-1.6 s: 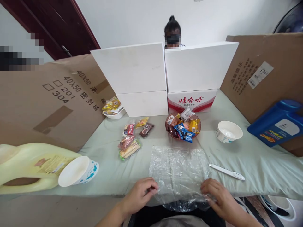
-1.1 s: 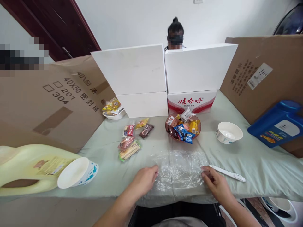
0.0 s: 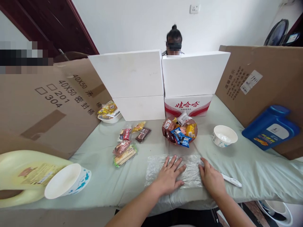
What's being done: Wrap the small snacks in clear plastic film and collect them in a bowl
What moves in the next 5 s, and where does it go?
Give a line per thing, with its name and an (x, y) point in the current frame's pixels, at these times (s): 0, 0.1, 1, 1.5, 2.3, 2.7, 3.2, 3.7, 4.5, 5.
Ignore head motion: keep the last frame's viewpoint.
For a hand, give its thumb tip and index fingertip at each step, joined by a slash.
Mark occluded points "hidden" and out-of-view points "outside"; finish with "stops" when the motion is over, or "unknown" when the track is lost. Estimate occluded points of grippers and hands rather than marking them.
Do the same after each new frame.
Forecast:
clear plastic film: (174, 172) (176, 171) (172, 172) (178, 178) (178, 170) (176, 168) (176, 168) (180, 168) (178, 189) (177, 182)
left hand: (183, 182)/(187, 167) (183, 183)/(186, 166) (153, 192)/(158, 176) (146, 188)/(152, 189) (153, 164)/(154, 161) (152, 165)/(154, 162) (155, 164)/(157, 160) (182, 186)/(180, 165) (190, 215)/(195, 215) (173, 179)/(171, 178)
right hand: (202, 165)/(202, 159) (205, 163)/(204, 158) (186, 179)/(184, 165) (206, 200)/(202, 197) (202, 166)/(202, 168) (198, 162)/(199, 165) (197, 161)/(199, 163) (199, 162)/(199, 158) (200, 199)/(187, 195) (186, 198)/(185, 195)

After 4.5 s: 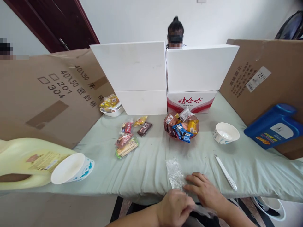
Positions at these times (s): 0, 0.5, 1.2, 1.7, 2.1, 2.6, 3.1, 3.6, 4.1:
clear plastic film: (178, 182) (177, 175) (180, 179) (176, 173) (177, 180) (173, 172) (174, 169) (177, 167) (174, 171)
left hand: (189, 206)/(194, 205) (173, 172)/(171, 171) (177, 175)/(181, 171) (172, 162)/(170, 149) (178, 179)/(179, 174) (166, 172)/(172, 158) (176, 178)/(175, 179) (176, 175)/(177, 175) (170, 176)/(175, 174)
right hand: (199, 191)/(187, 187) (185, 190)/(185, 187) (185, 191)/(185, 185) (186, 196)/(177, 190) (183, 196)/(176, 195) (173, 165)/(175, 165) (177, 163)/(174, 160) (180, 159)/(178, 157) (173, 181)/(171, 163)

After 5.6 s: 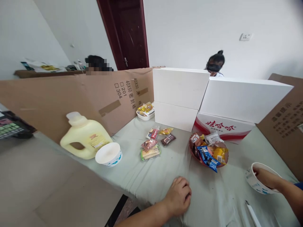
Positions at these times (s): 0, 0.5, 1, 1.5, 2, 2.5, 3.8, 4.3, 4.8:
clear plastic film: hidden hidden hidden (195, 196) (195, 196) (190, 196) (199, 200) (199, 195) (192, 208)
dark brown snack packet: (168, 140) (168, 140) (178, 147) (195, 198) (194, 197) (190, 197) (201, 199) (200, 199) (199, 200)
white utility knife: (253, 215) (253, 215) (238, 208) (225, 203) (243, 213) (251, 221) stops
left hand: (188, 198)/(191, 195) (177, 160)/(178, 155) (175, 153)/(174, 146) (190, 207)/(197, 204) (185, 200)/(190, 198) (187, 199)/(191, 189) (185, 194)/(185, 191) (194, 204)/(201, 200) outside
right hand: (257, 166)/(257, 169) (262, 173)/(263, 174) unknown

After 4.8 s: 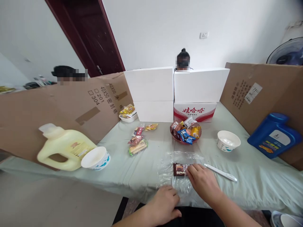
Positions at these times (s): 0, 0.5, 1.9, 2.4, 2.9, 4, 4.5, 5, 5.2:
clear plastic film: (176, 177) (180, 169) (186, 153) (172, 172) (169, 171) (175, 179) (165, 175) (164, 178) (162, 179)
dark brown snack packet: (181, 170) (188, 172) (182, 123) stops
left hand: (180, 208)/(176, 203) (175, 176)/(178, 167) unknown
right hand: (190, 170)/(189, 174) (192, 179)/(187, 169) (177, 170)/(175, 165) (201, 184)/(201, 188) (176, 168)/(172, 162) (199, 153)/(199, 152) (200, 168)/(194, 159) unknown

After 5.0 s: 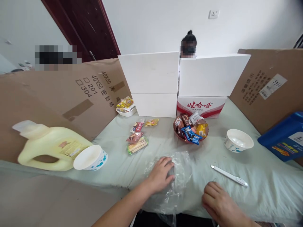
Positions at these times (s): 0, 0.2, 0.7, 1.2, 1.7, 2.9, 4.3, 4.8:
clear plastic film: (168, 182) (166, 182) (174, 178) (183, 187) (186, 179) (185, 173) (184, 175) (187, 177)
left hand: (174, 178)/(177, 165) (175, 175)/(177, 162) (189, 178)/(197, 168) (182, 175)/(182, 159) (171, 169)/(172, 159) (163, 159)/(164, 158) unknown

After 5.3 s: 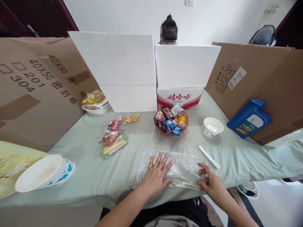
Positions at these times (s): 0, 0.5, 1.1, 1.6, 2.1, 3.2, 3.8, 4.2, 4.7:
clear plastic film: (171, 170) (171, 170) (173, 172) (174, 166) (174, 165) (176, 174) (175, 169) (170, 165) (170, 168)
left hand: (171, 179)/(173, 162) (171, 180)/(173, 162) (144, 188)/(150, 183) (148, 159)/(150, 160) (149, 159)/(150, 161) (168, 174)/(169, 165) (170, 193)/(180, 192) (170, 186)/(172, 186) (162, 163)/(164, 165)
right hand: (202, 181)/(198, 165) (171, 181)/(173, 160) (201, 188)/(194, 181) (200, 166)/(198, 166) (197, 160)/(198, 161) (204, 190)/(196, 183) (185, 172)/(181, 172) (168, 156)/(168, 155) (168, 155)/(167, 156)

